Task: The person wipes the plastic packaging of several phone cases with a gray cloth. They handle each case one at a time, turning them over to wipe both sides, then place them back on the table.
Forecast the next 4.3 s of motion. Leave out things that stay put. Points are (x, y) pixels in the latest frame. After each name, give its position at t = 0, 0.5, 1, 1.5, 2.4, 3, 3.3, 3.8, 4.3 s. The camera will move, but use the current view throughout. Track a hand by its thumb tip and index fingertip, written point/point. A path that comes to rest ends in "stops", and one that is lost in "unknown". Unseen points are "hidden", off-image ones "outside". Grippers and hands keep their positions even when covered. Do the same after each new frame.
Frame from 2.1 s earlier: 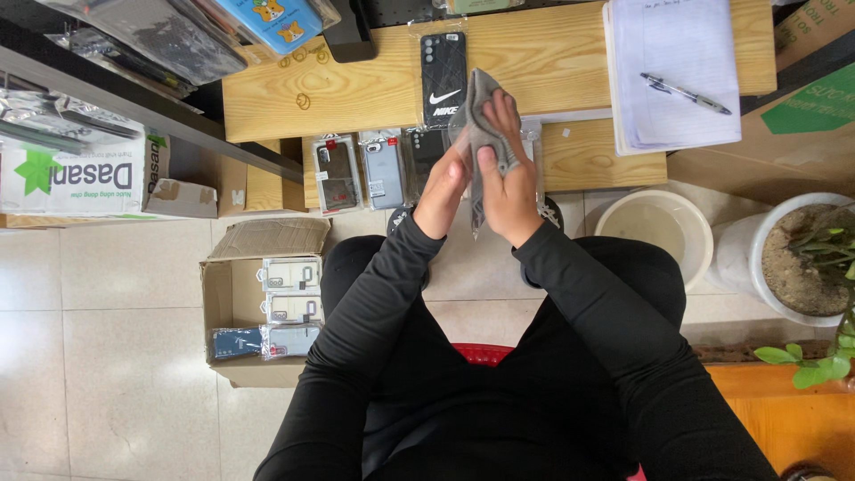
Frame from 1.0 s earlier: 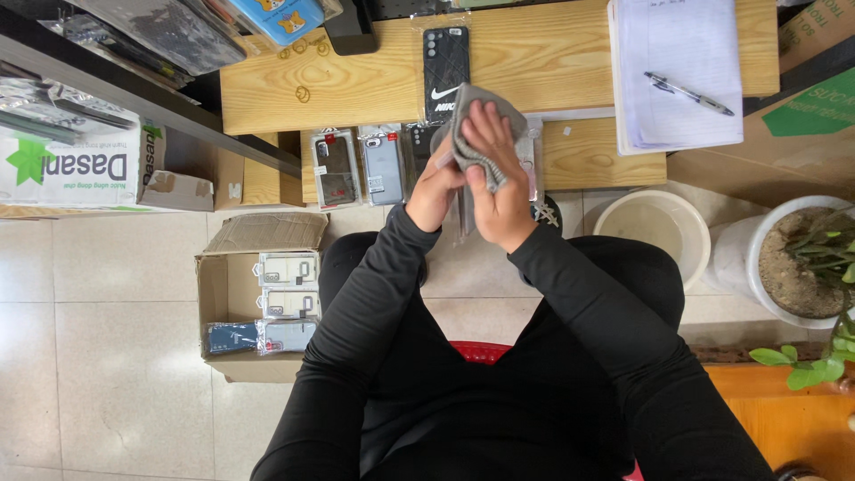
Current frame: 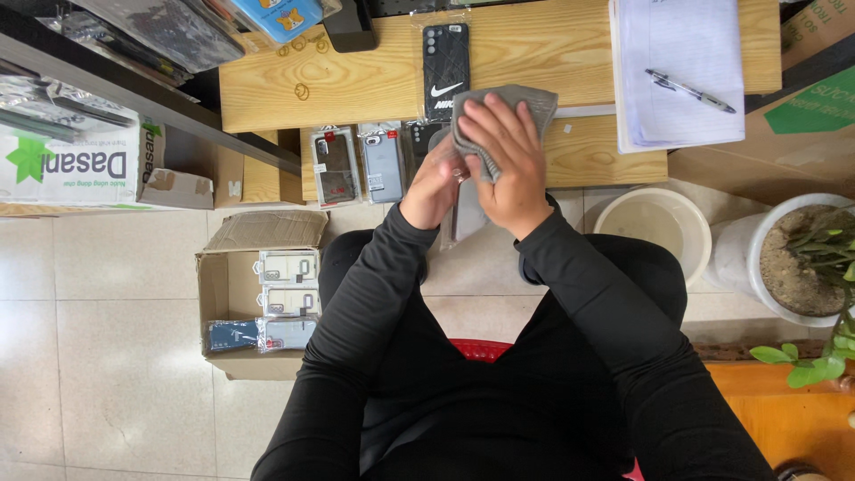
gray cloth: (502, 126) (517, 132) (473, 131) (473, 122) (449, 153) (503, 113) (504, 121) (453, 142) (496, 119)
pink glitter phone case in clear plastic bag: (466, 195) (465, 193) (462, 202) (461, 193) (448, 141) (485, 190) (483, 181) (446, 144) (475, 178)
left hand: (447, 170)/(483, 124) (461, 168)/(463, 112) (445, 186)/(473, 123) (405, 147)/(460, 114) (409, 128)/(443, 95) (502, 192)/(491, 128) (461, 159)/(488, 121) (401, 130)/(444, 95) (426, 139)/(474, 109)
right hand: (466, 164)/(460, 125) (551, 119)/(525, 130) (471, 182)/(453, 136) (464, 163)/(455, 128) (435, 205)/(423, 160) (503, 126)/(494, 88) (542, 103)/(527, 89) (433, 207)/(420, 148) (500, 120)/(501, 81)

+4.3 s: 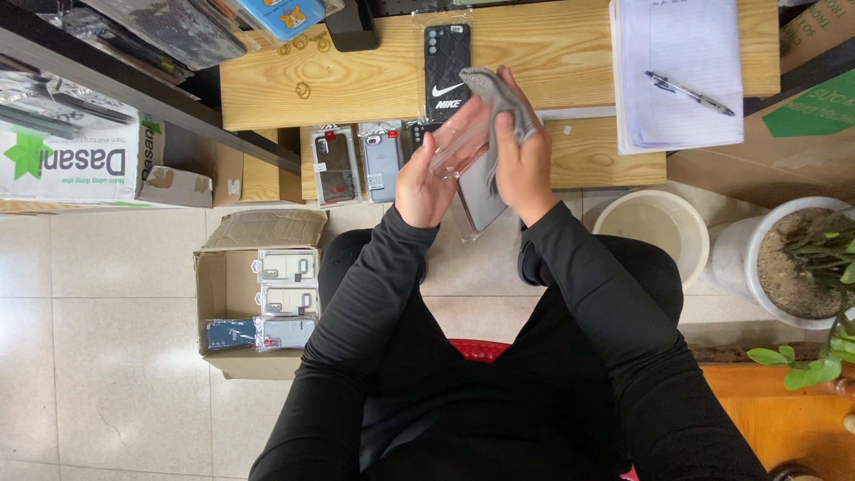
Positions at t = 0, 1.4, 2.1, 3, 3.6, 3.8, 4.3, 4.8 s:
gray cloth: (500, 118) (475, 136) (483, 167) (454, 140) (451, 152) (464, 151) (470, 136) (478, 131)
pink glitter phone case in clear plastic bag: (478, 176) (464, 151) (387, 112) (444, 124) (393, 96) (386, 96) (467, 128) (470, 128)
left hand: (430, 137)/(477, 108) (411, 127)/(466, 108) (337, 98)/(346, 63) (415, 116)/(441, 83) (321, 93)/(335, 55) (307, 93)/(318, 54) (416, 127)/(453, 101) (419, 150)/(479, 126)
right hand: (503, 118)/(505, 79) (445, 204)/(431, 149) (530, 140)/(523, 128) (443, 200)/(420, 172) (442, 197)/(433, 192) (458, 178)/(453, 154) (448, 202)/(428, 148) (459, 189)/(446, 137)

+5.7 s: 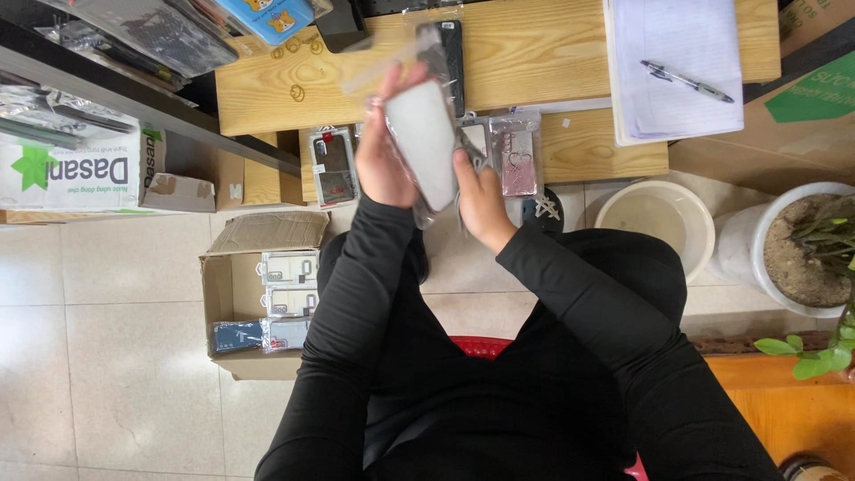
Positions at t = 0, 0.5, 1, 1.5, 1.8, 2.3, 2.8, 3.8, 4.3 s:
gray cloth: (472, 154) (502, 108) (444, 133) (418, 184) (434, 178) (483, 119) (458, 145) (427, 186) (494, 154)
pink glitter phone case in clear plastic bag: (422, 142) (420, 143) (438, 133) (387, 114) (380, 115) (469, 200) (456, 140) (372, 103) (423, 90)
left hand: (377, 112)/(401, 71) (370, 107)/(400, 73) (413, 121)/(440, 84) (338, 96)/(348, 58) (325, 96)/(326, 56) (424, 127)/(487, 111) (401, 117)/(472, 99) (281, 99)/(294, 55) (418, 117)/(417, 104)
right hand: (460, 161)/(452, 188) (508, 135)/(492, 99) (422, 191)/(412, 144) (420, 238)/(396, 211) (457, 196)/(437, 173) (454, 176)/(443, 125) (440, 211)/(420, 168) (427, 215)/(414, 204) (526, 109)/(503, 115)

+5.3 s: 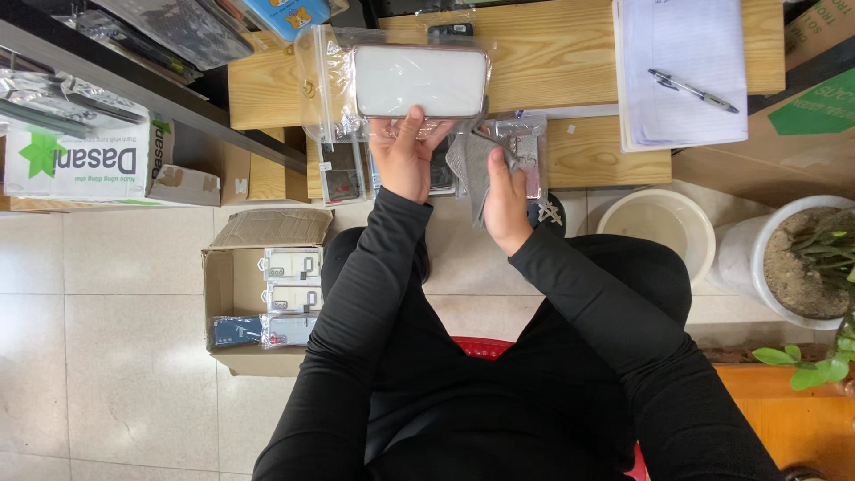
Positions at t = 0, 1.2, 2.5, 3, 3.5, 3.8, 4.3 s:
gray cloth: (476, 163) (467, 166) (480, 130) (525, 138) (509, 130) (561, 80) (460, 126)
pink glitter phone case in clear plastic bag: (417, 83) (425, 80) (472, 159) (465, 150) (461, 143) (486, 142) (450, 90)
left hand: (414, 118)/(404, 106) (424, 113)/(412, 95) (480, 159)/(490, 138) (456, 142)/(442, 89) (441, 123)/(473, 116) (477, 144)/(487, 124) (414, 111)/(450, 97)
right hand: (505, 169)/(490, 173) (480, 151)/(469, 163) (464, 178)/(448, 139) (552, 104)/(548, 120) (562, 102)/(520, 97) (601, 109)/(551, 60) (427, 192)/(420, 147)

